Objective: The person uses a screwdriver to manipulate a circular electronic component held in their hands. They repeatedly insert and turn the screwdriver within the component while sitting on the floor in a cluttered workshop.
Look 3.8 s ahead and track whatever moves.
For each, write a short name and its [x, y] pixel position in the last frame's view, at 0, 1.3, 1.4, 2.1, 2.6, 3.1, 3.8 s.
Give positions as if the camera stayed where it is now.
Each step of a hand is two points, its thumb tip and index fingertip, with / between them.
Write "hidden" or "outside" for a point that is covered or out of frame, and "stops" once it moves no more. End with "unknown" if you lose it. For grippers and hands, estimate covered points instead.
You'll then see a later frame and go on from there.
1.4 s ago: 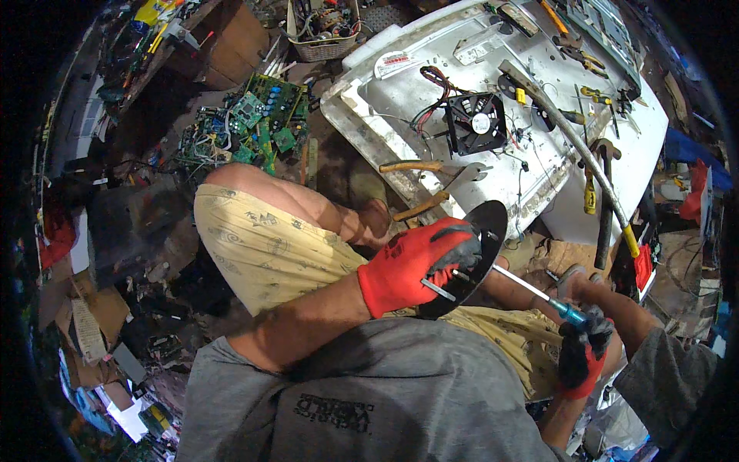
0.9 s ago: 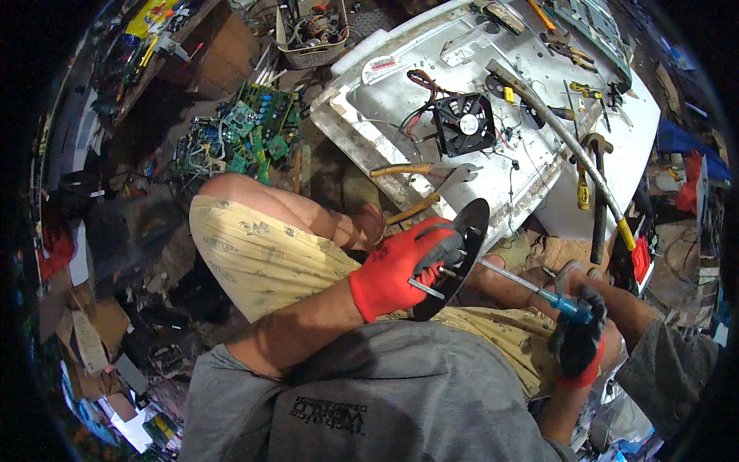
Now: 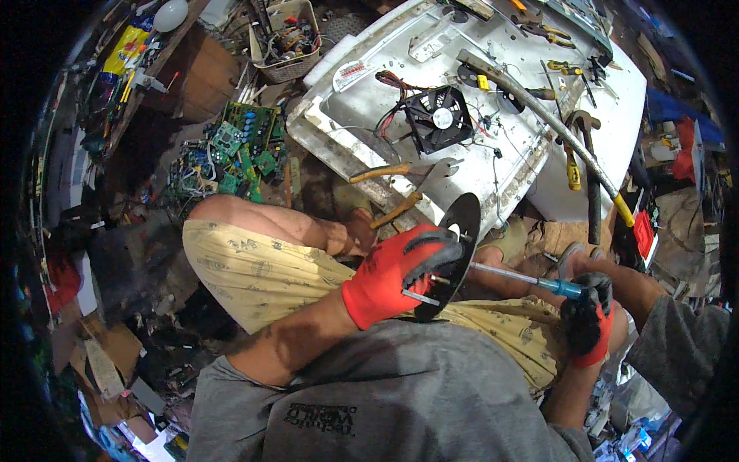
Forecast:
long screwdriver with blue handle: [536, 281] [516, 259] [518, 261] [530, 259] [521, 249] [522, 259] [521, 262]
dark metal ring plate with bolts: [450, 256] [443, 241] [440, 244] [424, 253] [422, 252] [440, 258] [448, 252]
left hand: [422, 271]/[447, 246] [417, 243]/[425, 213] [408, 240]/[417, 213] [392, 221]/[402, 207] [393, 230]/[394, 211] [398, 249]/[410, 226] [413, 255]/[423, 229]
right hand: [586, 292]/[585, 282] [594, 292]/[585, 276] [594, 294]/[587, 276] [599, 290]/[598, 255] [599, 260]/[588, 240] [602, 260]/[594, 243] [600, 277]/[601, 248]

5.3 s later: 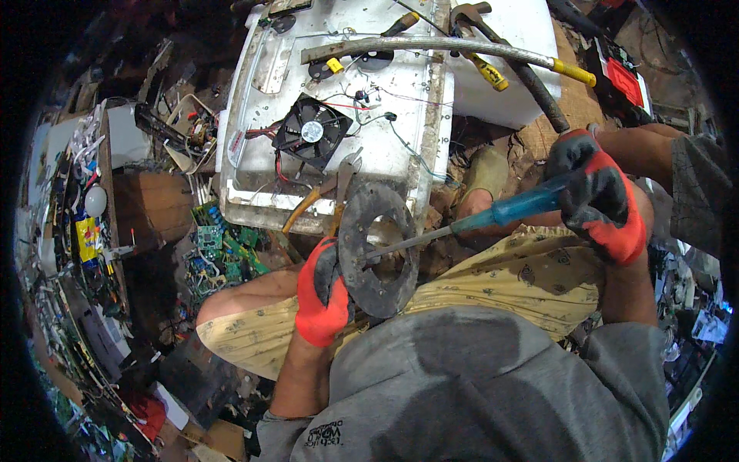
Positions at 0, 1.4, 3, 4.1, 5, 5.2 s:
long screwdriver with blue handle: [471, 223] [465, 237] [381, 172] [365, 173] [396, 163] [387, 182]
dark metal ring plate with bolts: [379, 249] [378, 255] [392, 251] [383, 248] [401, 270] [383, 265]
left hand: [340, 276]/[342, 248] [353, 277]/[337, 246] [369, 250]/[389, 240] [367, 233]/[377, 221] [381, 257]/[374, 215] [363, 241]/[365, 224]
right hand: [593, 222]/[558, 167] [574, 226]/[562, 181] [415, 275]/[412, 217] [399, 258]/[403, 205] [416, 237]/[410, 214] [432, 266]/[417, 223]

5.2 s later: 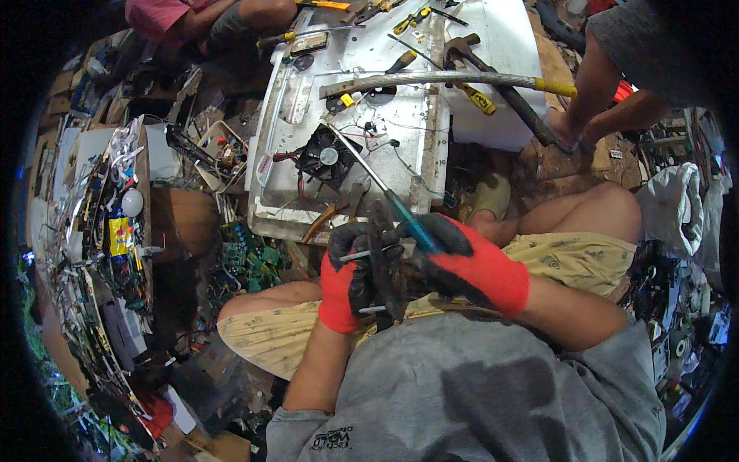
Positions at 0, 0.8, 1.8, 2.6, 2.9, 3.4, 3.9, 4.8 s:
long screwdriver with blue handle: [387, 193] [447, 289] [465, 290] [457, 279] [459, 254] [444, 256] [451, 253] [476, 248]
dark metal ring plate with bolts: [386, 264] [358, 286] [362, 287] [359, 290] [359, 287] [349, 289] [356, 284] [365, 289]
left hand: [370, 246]/[372, 233] [332, 268]/[340, 259] [335, 281]/[335, 264] [333, 276]/[333, 270] [337, 272]/[338, 259] [329, 271]/[335, 267] [328, 269]/[326, 255] [347, 284]/[344, 258]
right hand: [425, 261]/[413, 228] [517, 330]/[497, 281] [543, 316]/[536, 272] [543, 293]/[538, 240] [567, 239]/[555, 219] [556, 251]/[547, 219] [560, 233]/[547, 214] [562, 231]/[561, 214]

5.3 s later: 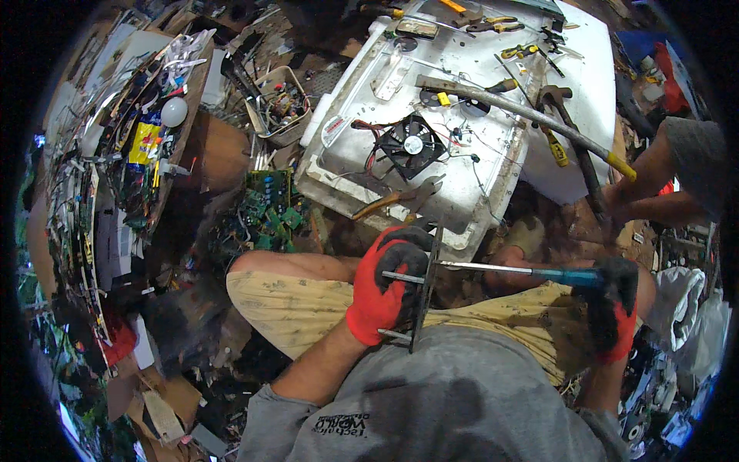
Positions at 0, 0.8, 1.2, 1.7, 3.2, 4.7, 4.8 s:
long screwdriver with blue handle: [530, 271] [512, 271] [511, 267] [514, 256] [518, 244] [528, 250] [526, 251]
dark metal ring plate with bolts: [426, 289] [414, 283] [417, 284] [414, 281] [409, 279] [434, 281] [431, 284]
left hand: [409, 266]/[415, 252] [400, 263]/[401, 245] [411, 268]/[410, 248] [416, 272]/[421, 263] [413, 269]/[417, 270] [405, 238]/[431, 240] [408, 247]/[433, 243]
right hand: [598, 285]/[599, 268] [595, 293]/[596, 259] [598, 273]/[599, 248] [596, 262]/[593, 232] [588, 256]/[586, 223] [603, 237]/[596, 230] [601, 239]/[595, 234]

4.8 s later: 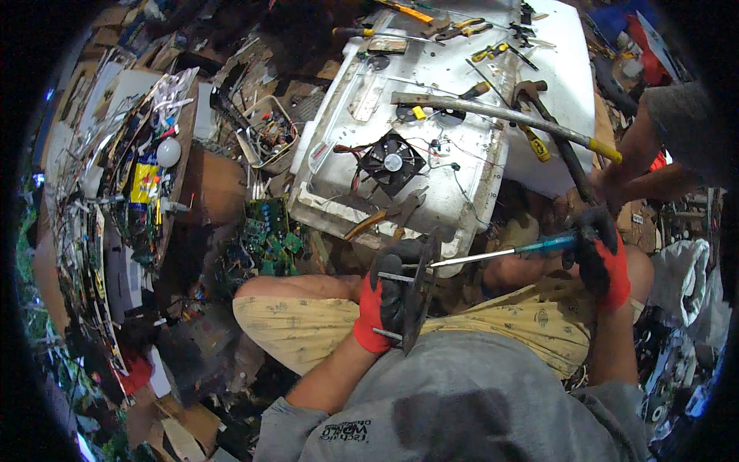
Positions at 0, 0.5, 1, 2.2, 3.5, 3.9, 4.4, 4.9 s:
long screwdriver with blue handle: [514, 251] [510, 254] [501, 254] [442, 197] [447, 193] [435, 197] [437, 269] [448, 307]
dark metal ring plate with bolts: [420, 293] [416, 293] [412, 292] [413, 290] [423, 279] [424, 283] [381, 279] [359, 292]
left hand: [394, 261]/[419, 254] [397, 281]/[400, 254] [393, 267]/[396, 253] [398, 283]/[391, 258] [387, 234]/[370, 200] [407, 261]/[412, 242] [393, 275]/[379, 232] [359, 270]/[369, 242]
right hand: [588, 228]/[582, 224] [582, 240]/[576, 235] [572, 260]/[570, 240] [432, 267]/[428, 252] [436, 259]/[442, 228] [445, 259]/[433, 234] [481, 330]/[471, 274] [503, 358]/[499, 312]

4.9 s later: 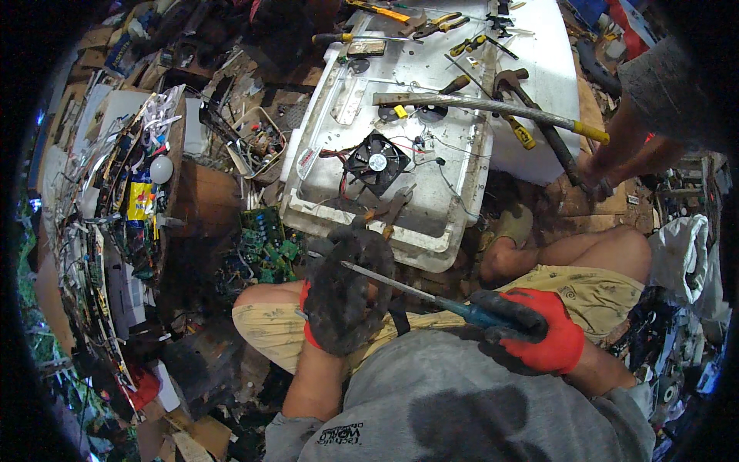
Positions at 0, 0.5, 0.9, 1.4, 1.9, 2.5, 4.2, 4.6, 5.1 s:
long screwdriver with blue handle: [439, 300] [436, 302] [442, 309] [443, 307] [449, 300] [445, 300] [428, 288] [429, 288] [434, 283]
dark metal ring plate with bolts: [350, 291] [353, 295] [345, 298] [352, 305] [355, 312] [348, 318] [341, 322] stops
left hand: [348, 270]/[357, 241] [366, 282]/[361, 244] [356, 274]/[352, 260] [374, 287]/[369, 268] [372, 284]/[368, 265] [352, 283]/[355, 267] [331, 277]/[339, 262] [330, 277]/[339, 261] [339, 273]/[349, 259]
right hand: [499, 348]/[491, 302] [493, 348]/[481, 303] [500, 340]/[484, 307] [495, 343]/[487, 311] [506, 344]/[488, 307] [504, 332]/[500, 298] [514, 312]/[507, 286] [511, 313]/[507, 284] [518, 283]/[508, 274]

